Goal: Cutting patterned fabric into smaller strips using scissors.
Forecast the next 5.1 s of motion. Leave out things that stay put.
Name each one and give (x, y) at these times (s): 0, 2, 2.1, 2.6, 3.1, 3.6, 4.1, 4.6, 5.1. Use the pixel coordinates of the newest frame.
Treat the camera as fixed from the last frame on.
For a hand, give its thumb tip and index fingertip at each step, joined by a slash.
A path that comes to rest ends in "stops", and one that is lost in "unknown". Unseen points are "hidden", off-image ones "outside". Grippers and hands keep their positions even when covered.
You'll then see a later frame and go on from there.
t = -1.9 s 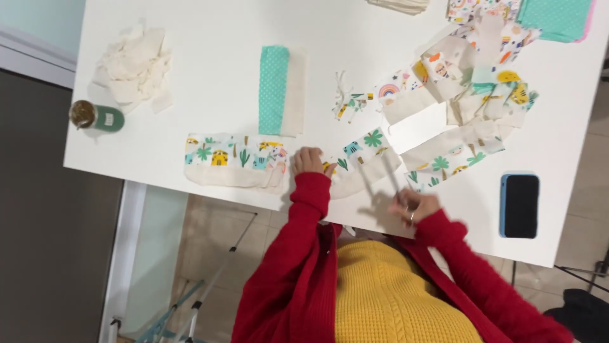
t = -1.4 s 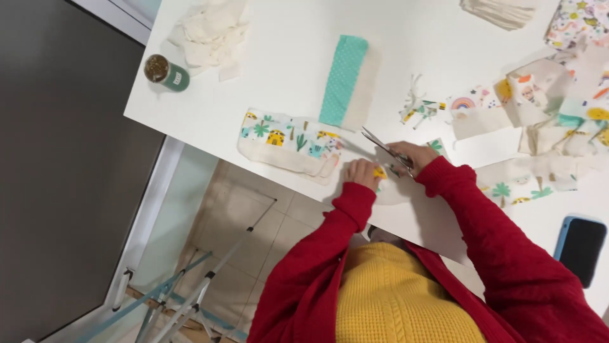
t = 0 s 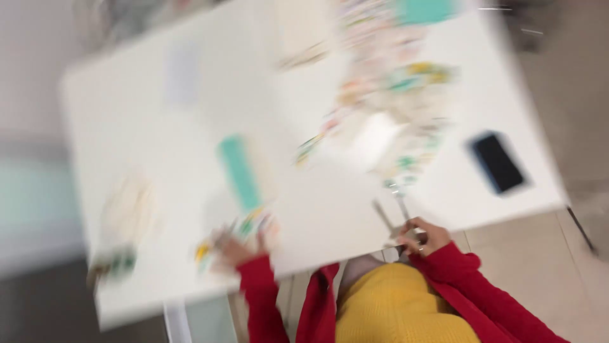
metal scissors: (407, 221) hidden outside outside outside outside outside outside outside
jungle print and cream fabric strip: (238, 238) hidden hidden hidden hidden outside stops
jungle print and cream fabric strip: (414, 162) (414, 162) (414, 162) (414, 162) (414, 162) (414, 162) (414, 162) outside outside
heap of mixed patterned fabric strips: (385, 91) (385, 91) (385, 91) (385, 91) (385, 91) (385, 91) (385, 91) (385, 91) outside
right hand: (400, 240)/(402, 231) outside outside outside outside outside outside outside outside

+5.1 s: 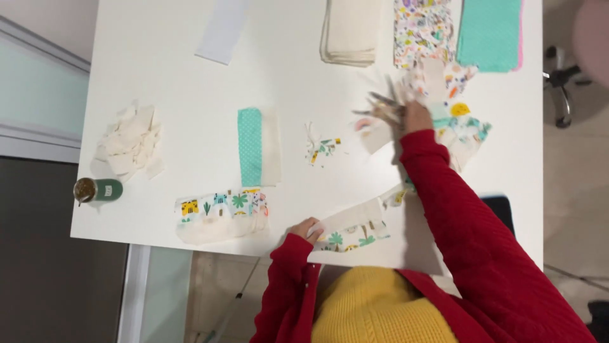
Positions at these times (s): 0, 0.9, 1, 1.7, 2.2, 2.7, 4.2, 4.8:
metal scissors: (388, 107) (371, 228) (370, 222) (350, 206) (330, 188) (328, 158) (294, 249) (292, 240)
jungle print and cream fabric strip: (350, 227) (307, 218) (305, 223) (297, 224) (293, 220) (296, 193) (308, 203) (307, 198)
heap of mixed patterned fabric strips: (433, 105) (383, 86) stops
left hand: (322, 231)/(319, 225) (276, 233)/(272, 229) (273, 233)/(270, 228) (268, 232)/(265, 228) (273, 225)/(268, 218) (266, 209)/(269, 202) (276, 229)/(278, 229) (274, 228)/(277, 228)
right hand: (398, 116)/(405, 107) (368, 245)/(375, 245) (366, 238)/(371, 237) (343, 227)/(353, 228) (324, 211)/(327, 202) (328, 179)/(330, 172) (291, 266)/(300, 266) (288, 257)/(295, 259)

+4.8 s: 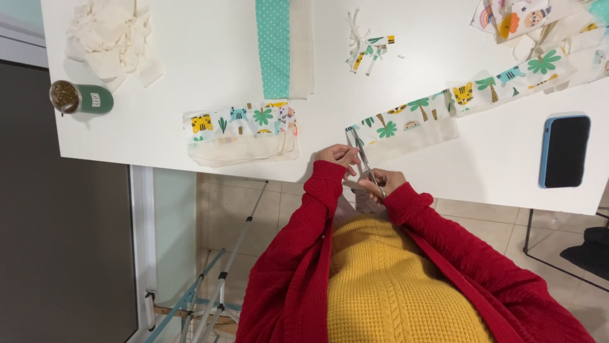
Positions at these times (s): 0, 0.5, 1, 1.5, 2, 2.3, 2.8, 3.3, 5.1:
metal scissors: (368, 168) (368, 163) (403, 189) (346, 109) (261, 96) (347, 123) (512, 124) (525, 156) outside
jungle print and cream fabric strip: (403, 127) (410, 125) (405, 130) (336, 139) (245, 133) (239, 138) (225, 132) stops
jungle print and cream fabric strip: (506, 84) (506, 84) (506, 84) (506, 84) (506, 84) (506, 84) (506, 84) (447, 99) outside
left hand: (355, 150)/(355, 152) (355, 128)/(356, 127) (361, 118)/(352, 109) (312, 132)/(307, 126) (206, 123)/(186, 105) (272, 139)/(250, 111) (404, 124)/(390, 103) (492, 114)/(502, 92) unknown
right hand: (361, 183)/(365, 187) (362, 182)/(365, 184) (393, 213)/(407, 207) (351, 133)/(353, 121) (273, 121)/(275, 105) (341, 140)/(341, 128) (493, 138)/(501, 125) (511, 172)/(513, 162) (582, 155)/outside

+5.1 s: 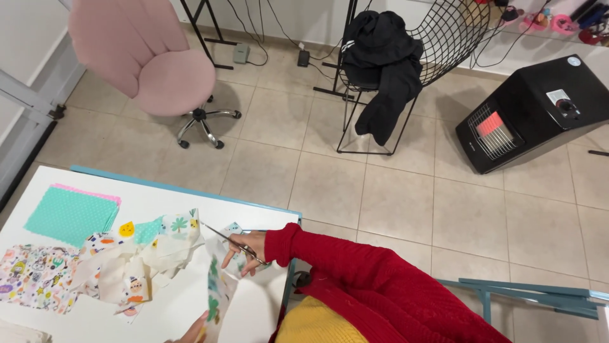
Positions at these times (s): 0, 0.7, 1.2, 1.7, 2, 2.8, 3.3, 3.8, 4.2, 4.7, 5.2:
metal scissors: (238, 246) (216, 276) (260, 210) (230, 256) (280, 267) (267, 303) (244, 303) (261, 335) outside outside outside
jungle print and cream fabric strip: (215, 297) (212, 325) (211, 339) outside outside outside outside outside outside outside outside
jungle print and cream fabric piece: (244, 250) (247, 291) (214, 255) (196, 337) outside stops
right hand: (244, 272)/(243, 251) (241, 292)/(220, 281) (256, 227)/(252, 208) (238, 274)/(228, 258) (285, 292)/(285, 279) (276, 317)/(283, 307) (260, 321)/(263, 308) outside/(283, 340) outside outside outside

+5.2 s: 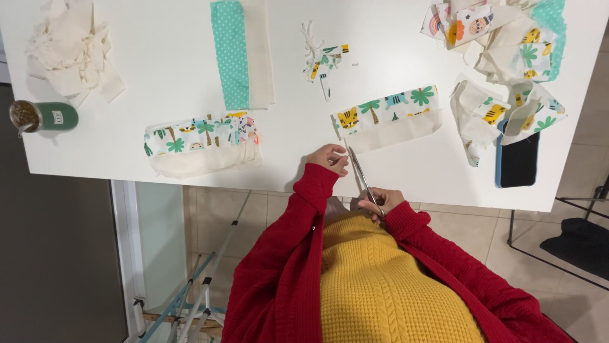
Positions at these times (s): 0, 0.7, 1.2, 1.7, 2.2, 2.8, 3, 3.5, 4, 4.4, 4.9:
metal scissors: (366, 186) (373, 194) (365, 187) (364, 186) (360, 178) (360, 175) (358, 173) (357, 172) (356, 164) (356, 164) (352, 152)
left hand: (347, 158)/(345, 155) (351, 161)/(348, 157) (349, 161)/(348, 160) (349, 162)/(347, 161) (348, 164)/(347, 163) (347, 165)/(346, 164) (346, 165)/(345, 164) (340, 139)/(338, 140) stops
right hand: (359, 203)/(366, 206) (366, 210)/(373, 214) (358, 205)/(364, 206) (357, 203)/(366, 207) (353, 194)/(358, 198) (354, 191)/(358, 195) (353, 189)/(356, 193) (351, 189)/(356, 193) (348, 179)/(351, 184) (350, 179)/(352, 182) (345, 166)/(349, 170)

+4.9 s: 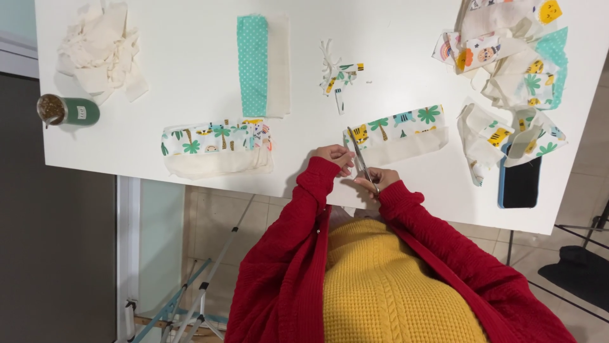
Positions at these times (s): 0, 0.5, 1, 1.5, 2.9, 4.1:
metal scissors: (364, 166) (388, 188) (422, 187) (450, 201) (404, 170) (483, 210)
jungle print and cream fabric strip: (397, 136) (400, 143) (400, 143) (398, 141) (217, 150) (213, 139)
left hand: (353, 154)/(352, 155) (337, 109)/(334, 104) (357, 140)/(331, 92) (413, 179)/(423, 151) (180, 144)/(158, 132) (477, 169)/(472, 162)
right hand: (356, 179)/(359, 183) (378, 201)/(388, 208) (407, 201)/(413, 209) (434, 209)/(438, 217) (389, 187)/(395, 189) (470, 219)/(467, 225)

